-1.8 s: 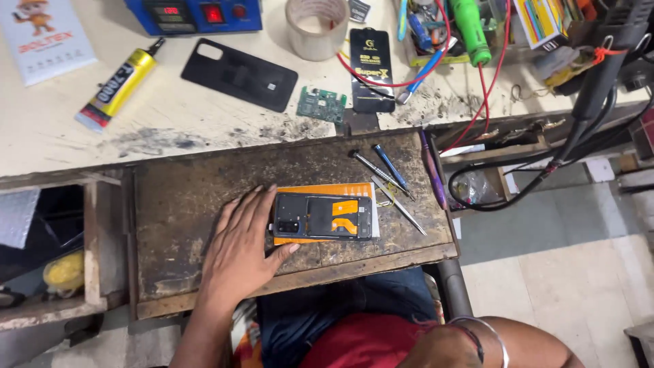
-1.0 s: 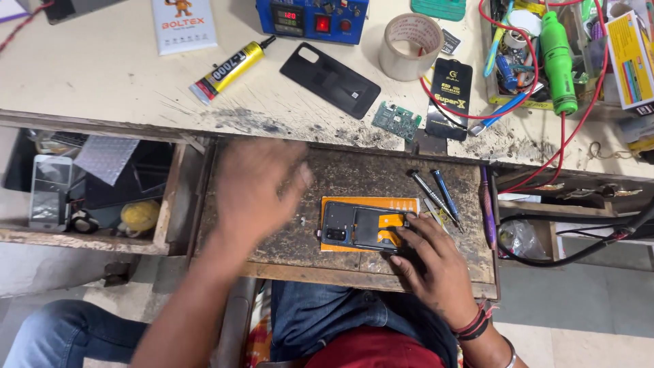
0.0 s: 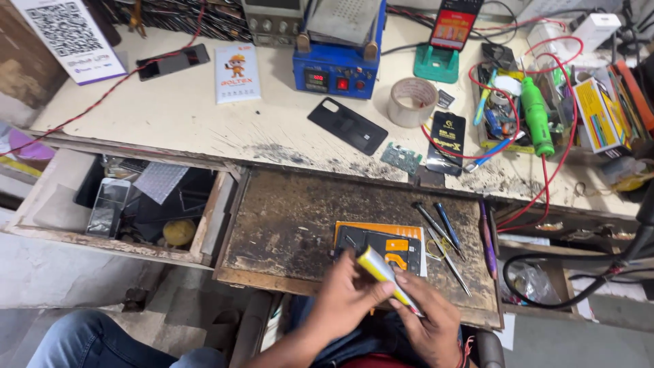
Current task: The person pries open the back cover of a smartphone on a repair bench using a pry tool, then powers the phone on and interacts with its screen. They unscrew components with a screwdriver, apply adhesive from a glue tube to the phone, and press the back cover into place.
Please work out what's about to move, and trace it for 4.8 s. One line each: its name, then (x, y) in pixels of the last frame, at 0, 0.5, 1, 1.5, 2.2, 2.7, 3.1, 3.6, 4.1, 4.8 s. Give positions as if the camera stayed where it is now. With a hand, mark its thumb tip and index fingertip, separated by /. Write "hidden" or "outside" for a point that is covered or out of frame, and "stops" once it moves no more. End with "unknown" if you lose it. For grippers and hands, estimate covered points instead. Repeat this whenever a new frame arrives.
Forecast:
yellow and silver T-7000 glue tube: (386, 276) (411, 289) (441, 275) (385, 239) (363, 231) (366, 224) (364, 221) (371, 219) (381, 221) (396, 225)
small black glue cap: (350, 243) (352, 267) hidden hidden hidden hidden hidden hidden hidden hidden
left hand: (388, 280)/(378, 256) (366, 266)/(362, 264) (341, 212)/(327, 216) (341, 211)/(338, 211) stops
right hand: (392, 303)/(402, 276) (429, 311)/(426, 287) (470, 304)/(471, 283) (426, 261)/(425, 245) (407, 250)/(406, 238) (408, 242)/(408, 231) (405, 235)/(407, 226) (411, 231)/(411, 221) (421, 234)/(421, 223) (437, 240)/(436, 228)

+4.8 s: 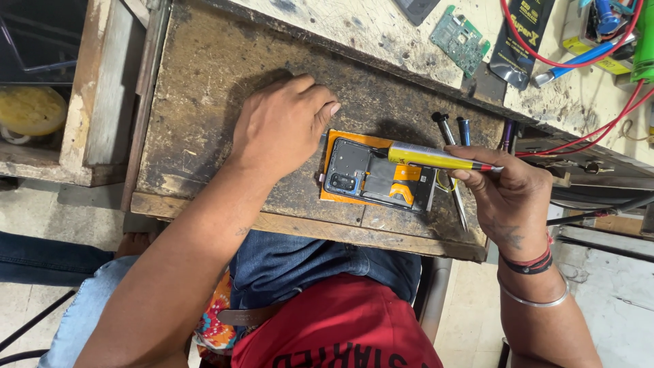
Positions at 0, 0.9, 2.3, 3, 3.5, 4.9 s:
yellow and silver T-7000 glue tube: (437, 158) (458, 168) (482, 181) (490, 191) (489, 200) (476, 234)
left hand: (335, 107)/(325, 105) (331, 107)/(322, 104) (330, 106)/(320, 103) (330, 105)/(319, 103) (329, 103)/(318, 101) (334, 125)/(326, 112)
right hand: (456, 169)/(458, 153) (474, 177)/(478, 161) (500, 193)/(503, 175) (510, 202)/(513, 185) (506, 213)/(512, 195) (496, 246)/(500, 231)

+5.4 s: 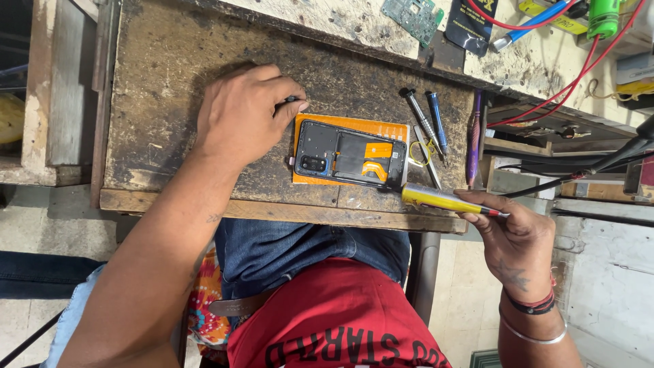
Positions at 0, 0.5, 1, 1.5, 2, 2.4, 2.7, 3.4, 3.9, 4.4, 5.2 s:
yellow and silver T-7000 glue tube: (448, 201) (439, 200) (425, 195) (412, 192) (397, 187) (385, 184) (377, 181) (362, 175) (362, 162) (366, 151) (394, 131)
left hand: (303, 109)/(297, 97) (304, 109)/(299, 98) (305, 108)/(298, 98) (304, 108)/(300, 97) (305, 106)/(300, 98) (306, 106)/(301, 98) (307, 108)/(302, 98) (307, 107)/(303, 97) (308, 109)/(303, 98) (308, 106)/(303, 98) (314, 97)/(316, 84)
right hand: (466, 212)/(470, 197) (457, 209)/(463, 197) (444, 207)/(450, 192) (433, 202)/(436, 190) (418, 197)/(421, 185) (406, 192)/(408, 181) (399, 189)/(401, 176) (383, 183)/(387, 170) (385, 170)/(388, 157) (388, 159)/(389, 143) (418, 142)/(416, 122)

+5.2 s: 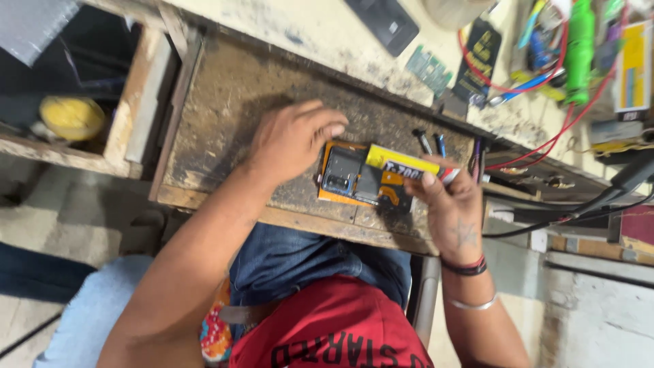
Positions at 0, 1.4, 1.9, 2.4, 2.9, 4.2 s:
yellow and silver T-7000 glue tube: (407, 166) (351, 254) (348, 255) (354, 232) (388, 267) (380, 260)
small black glue cap: hidden hidden hidden (417, 215) (404, 236) (379, 244)
left hand: (343, 131)/(345, 121) (353, 227)/(366, 216) (350, 226)/(367, 211) (374, 227)/(372, 219) (401, 258)/(394, 243) (376, 254)/(379, 236)
right hand: (427, 176)/(426, 160) (369, 257)/(369, 239) (383, 266)/(383, 248) (431, 233)/(432, 224) (433, 264)/(446, 247) (411, 262)/(418, 245)

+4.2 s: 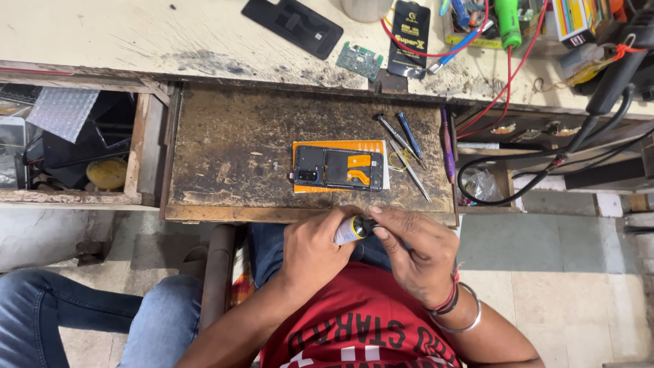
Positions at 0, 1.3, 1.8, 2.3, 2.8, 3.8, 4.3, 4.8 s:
yellow and silver T-7000 glue tube: (349, 230) (188, 30) stops
small black glue cap: (370, 225) outside stops
black phone back cover: (292, 25) (300, 20) (306, 21) (368, 154) (303, 121) (277, 95) (281, 99) (260, 98)
left hand: (356, 229)/(352, 212) (270, 45)/(292, 28) (272, 44)/(284, 30) (345, 174)/(349, 166) (315, 130)/(336, 108) (290, 108)/(311, 94) (298, 104)/(314, 87) (271, 103)/(295, 84)
right hand: (377, 226)/(376, 208) (383, 205)/(391, 189) (385, 206)/(388, 192) (389, 188)/(378, 175) (380, 163)/(371, 157) unknown

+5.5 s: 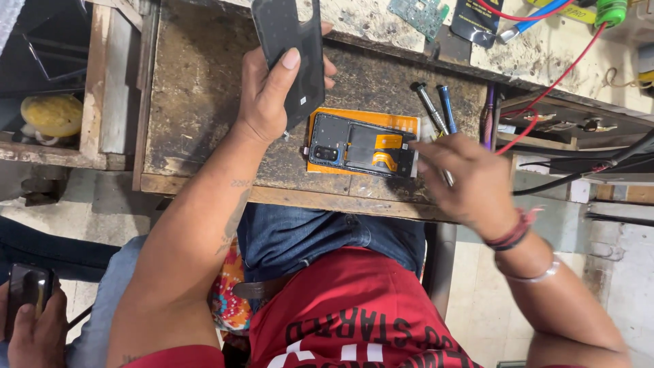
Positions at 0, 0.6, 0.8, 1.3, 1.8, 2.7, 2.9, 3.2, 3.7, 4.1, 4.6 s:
black phone back cover: (290, 56) (290, 55) (291, 53) (288, 60) (292, 70) (296, 86) (294, 77) (291, 55) (280, 34) (284, 45) (287, 54)
green rotary tool: (612, 12) (612, 12) (612, 12) (612, 12) (612, 12) (612, 12) (612, 12) outside outside (424, 142) (419, 136)
red power cable with plug: (526, 128) (516, 135) (546, 123) outside outside outside outside stops
left hand: (293, 54)/(324, 28) (293, 52)/(323, 30) (295, 51)/(322, 31) (294, 58)/(320, 36) (298, 68)/(321, 48) (300, 88)/(316, 72) (300, 75)/(319, 58) (312, 61)/(319, 23) (314, 47)/outside (327, 73)/(333, 25) (328, 81)/(335, 42)
right hand: (421, 165)/(416, 145) (390, 192)/(383, 165) (444, 156)/(435, 134) outside outside outside outside outside (622, 3)/outside (402, 142)/(418, 110) (396, 126)/(409, 112)

